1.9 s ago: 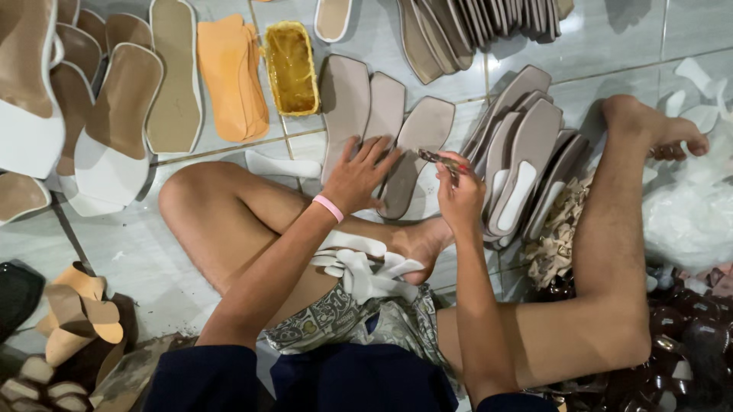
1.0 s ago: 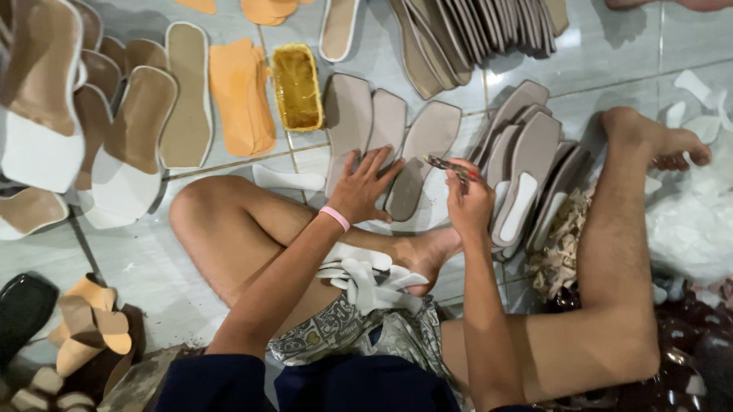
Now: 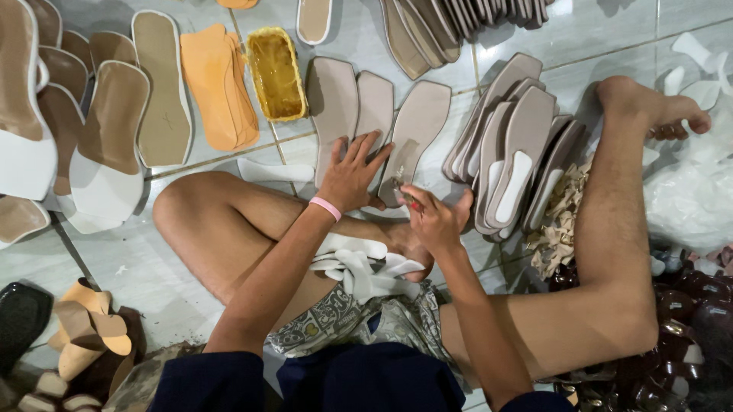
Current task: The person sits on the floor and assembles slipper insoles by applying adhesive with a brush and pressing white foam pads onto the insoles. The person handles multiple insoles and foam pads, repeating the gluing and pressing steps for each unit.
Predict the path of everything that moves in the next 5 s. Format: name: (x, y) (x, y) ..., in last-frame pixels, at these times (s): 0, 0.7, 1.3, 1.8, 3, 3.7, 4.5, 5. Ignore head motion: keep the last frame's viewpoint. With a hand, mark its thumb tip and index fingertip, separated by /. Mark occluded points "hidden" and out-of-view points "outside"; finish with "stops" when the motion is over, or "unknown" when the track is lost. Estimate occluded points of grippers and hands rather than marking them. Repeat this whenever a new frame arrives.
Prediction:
red-handled glue brush: (409, 198) (413, 189) (447, 135) (416, 209) (413, 204) (411, 203) (428, 180) (437, 113)
taupe slipper insole: (333, 117) (335, 115) (333, 115) hidden (333, 114) (332, 112) (326, 122) (304, 143)
right hand: (407, 198)/(406, 187) (409, 190)/(408, 180) (442, 135)/(444, 128) (417, 206)/(412, 197) (412, 206)/(408, 205) (410, 201)/(406, 190) (427, 182)/(427, 174) (439, 123)/(450, 107)

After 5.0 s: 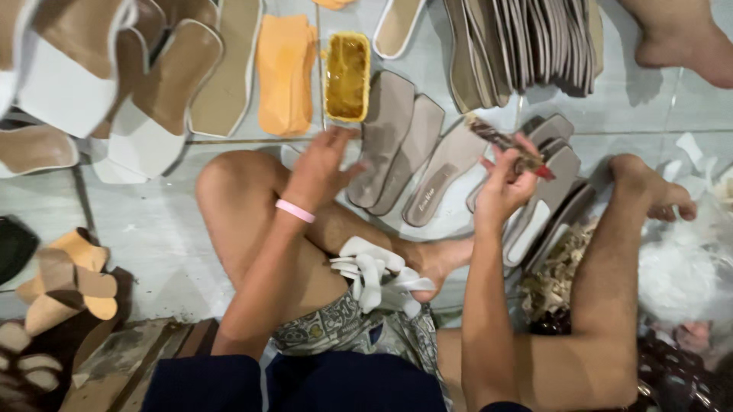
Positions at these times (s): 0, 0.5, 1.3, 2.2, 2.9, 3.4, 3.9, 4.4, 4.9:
red-handled glue brush: (507, 144) (391, 114) (397, 76) (573, 176) (485, 187) (449, 158) (439, 195) (421, 216) (450, 160)
taupe slipper insole: (381, 137) (381, 137) (381, 137) (369, 133) (366, 124) stops
taupe slipper insole: (409, 154) (409, 154) (409, 154) (413, 156) (425, 150) stops
white foam pad: (292, 157) (292, 156) (291, 155) (275, 145) stops
left hand: (361, 168)/(355, 137) (353, 143)/(322, 121) (349, 144)/(317, 120) (379, 201)/(384, 174) (402, 222)/(408, 158) (401, 215)/(399, 153) (399, 216)/(400, 151) (395, 210)/(398, 151) (394, 220)/(397, 152)
right hand: (510, 153)/(518, 142) (385, 122)/(389, 107) (393, 76)/(394, 67) (605, 200)/(595, 183) (484, 188)/(485, 178) (448, 164)/(450, 151) (443, 198)/(438, 184) (425, 220)/(427, 209) (448, 162)/(453, 153)

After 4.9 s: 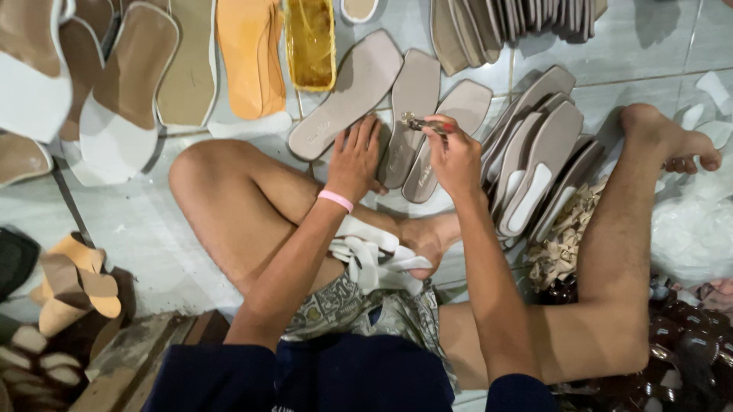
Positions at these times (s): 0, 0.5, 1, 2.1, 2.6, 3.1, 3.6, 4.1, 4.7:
red-handled glue brush: (428, 125) (422, 124) (426, 174) (431, 170) (430, 150) (405, 184) (434, 125) (438, 175) (441, 124)
left hand: (381, 195)/(376, 123) (381, 194)/(376, 120) (382, 192)/(376, 120) (380, 193)/(376, 119) (380, 194)/(376, 120) (379, 194)/(374, 121) (381, 194)/(375, 118) (381, 197)/(374, 122) (353, 166)/(339, 129)
right hand: (427, 127)/(431, 117) (426, 131)/(421, 113) (415, 176)/(418, 164) (421, 170)/(420, 161) (432, 149)/(428, 136) (408, 185)/(407, 175) (434, 126)/(438, 118) (437, 176)/(437, 169) (440, 128)/(443, 114)

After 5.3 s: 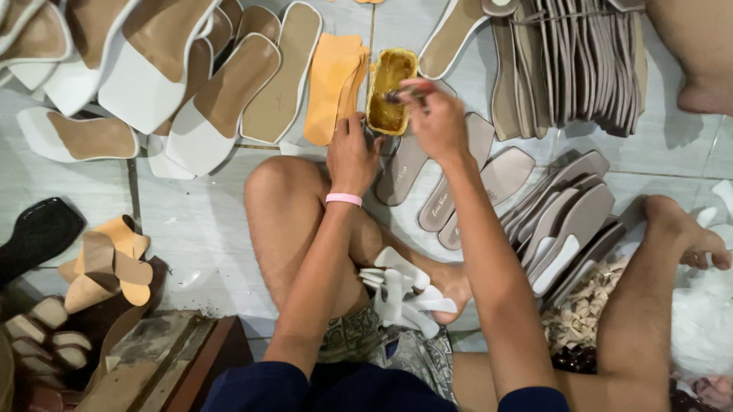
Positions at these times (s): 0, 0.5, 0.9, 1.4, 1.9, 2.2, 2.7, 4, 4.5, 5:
red-handled glue brush: (410, 93) (414, 94) (465, 92) (512, 105) (513, 148) (447, 154) (433, 157) (434, 144) (439, 156) (415, 211)
left hand: (382, 140)/(362, 114) (378, 143)/(359, 118) (381, 145)/(360, 120) (379, 152)/(357, 129) (379, 183)/(392, 160) (385, 195)/(384, 160) (379, 187)/(379, 163) (377, 194)/(380, 167) (376, 193)/(380, 167) (374, 185)/(380, 166)
right hand: (402, 95)/(405, 85) (411, 92)/(412, 84) (472, 89)/(469, 79) (521, 101)/(519, 96) (515, 149)/(511, 136) (444, 155)/(447, 146) (428, 162)/(434, 151) (434, 148)/(437, 137) (437, 159)/(441, 148) (415, 214)/(415, 204)

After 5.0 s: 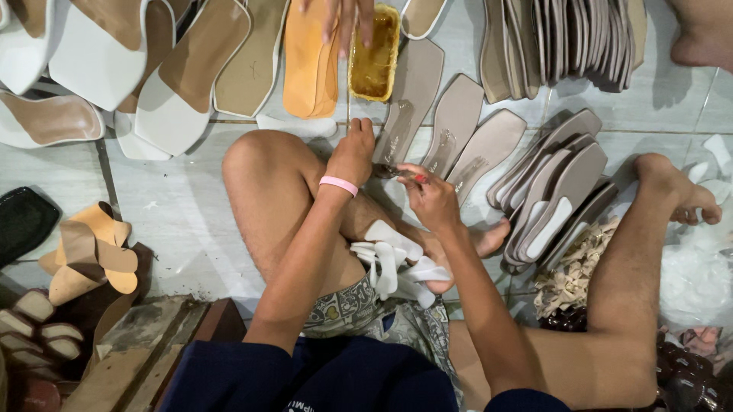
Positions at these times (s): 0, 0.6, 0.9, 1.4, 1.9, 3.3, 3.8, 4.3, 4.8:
red-handled glue brush: (403, 174) (422, 104) (415, 103) (409, 162) (411, 145) (422, 97) (417, 99) (428, 116) (430, 109)
left hand: (360, 151)/(365, 131) (361, 159)/(365, 133) (362, 159)/(366, 132) (361, 151)/(366, 130) (359, 157)/(366, 132) (369, 168)/(366, 131) stops
right hand: (403, 177)/(403, 166) (422, 106)/(427, 98) (419, 108)/(420, 95) (410, 162)/(408, 149) (404, 144)/(407, 137) (422, 99)/(428, 89) (418, 101)/(421, 90) (428, 118)/(427, 106) (431, 111)/(436, 101)

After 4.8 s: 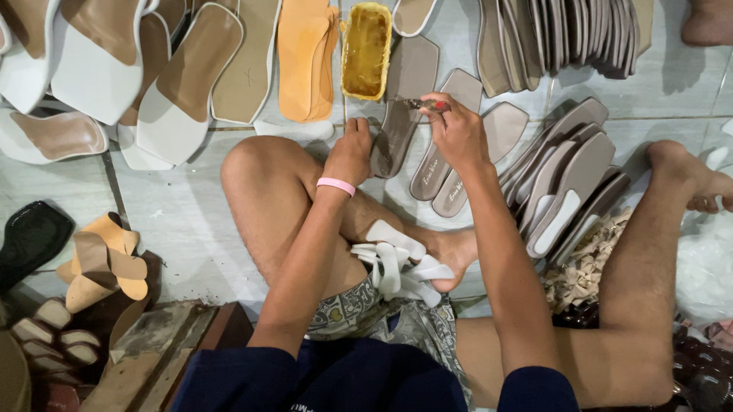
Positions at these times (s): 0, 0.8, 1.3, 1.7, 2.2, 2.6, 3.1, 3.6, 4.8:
red-handled glue brush: (421, 104) (421, 101) (444, 111) (409, 142) (406, 165) (394, 158) (401, 153) (454, 97) (377, 103)
left hand: (366, 166)/(363, 132) (368, 170)/(363, 132) (366, 165)/(364, 134) (361, 160)/(363, 132) (352, 158)/(356, 137) (353, 156)/(356, 137) (354, 155)/(357, 133) (352, 156)/(356, 132) (393, 188)/(381, 173)
right hand: (423, 107)/(427, 96) (422, 104)/(426, 92) (442, 111)/(442, 103) (408, 144)/(407, 131) (404, 173)/(402, 160) (393, 166)/(391, 155) (396, 160)/(394, 152) (459, 108)/(456, 91) (478, 245)/(480, 236)

